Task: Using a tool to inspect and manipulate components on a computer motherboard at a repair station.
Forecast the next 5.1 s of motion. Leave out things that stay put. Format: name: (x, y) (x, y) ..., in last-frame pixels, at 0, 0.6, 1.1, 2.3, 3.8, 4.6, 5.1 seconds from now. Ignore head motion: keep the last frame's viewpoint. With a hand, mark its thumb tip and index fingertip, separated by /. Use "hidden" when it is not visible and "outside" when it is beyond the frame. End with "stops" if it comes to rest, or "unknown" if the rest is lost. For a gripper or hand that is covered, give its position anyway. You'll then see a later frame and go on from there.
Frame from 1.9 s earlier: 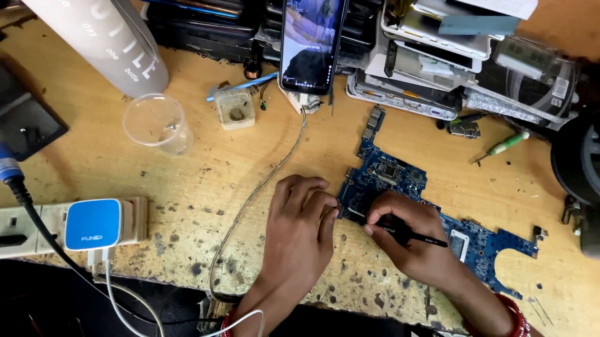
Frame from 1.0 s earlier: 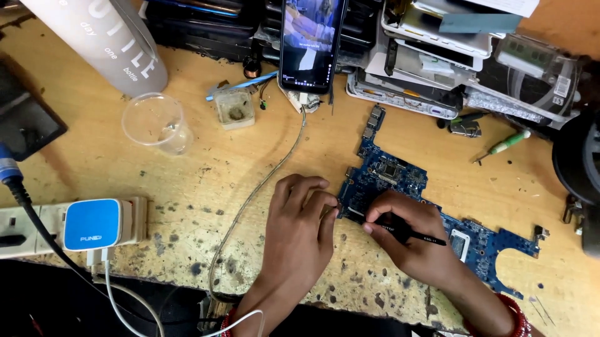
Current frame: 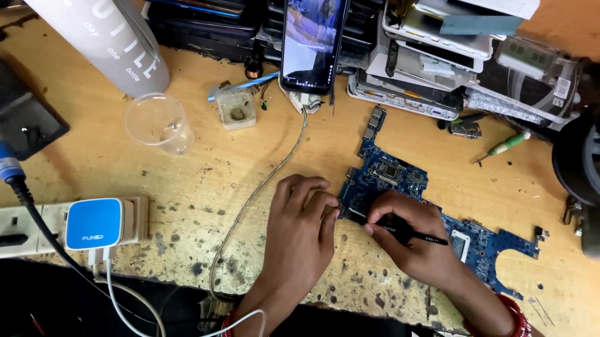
black tweezers: (406, 231) (406, 231) (406, 231) (404, 264) (412, 237) (414, 228) (414, 227)
left hand: (335, 210)/(335, 206) (335, 210)/(334, 205) (335, 214)/(336, 211) (338, 243)/(335, 243) (339, 218)/(335, 216) (340, 211)/(336, 209) (340, 209)/(337, 208)
right hand: (362, 224)/(368, 226) (362, 224)/(368, 227) (364, 228)/(370, 232) (364, 254)/(371, 260) (368, 227)/(376, 230) (369, 217)/(378, 222) (371, 216)/(378, 221)

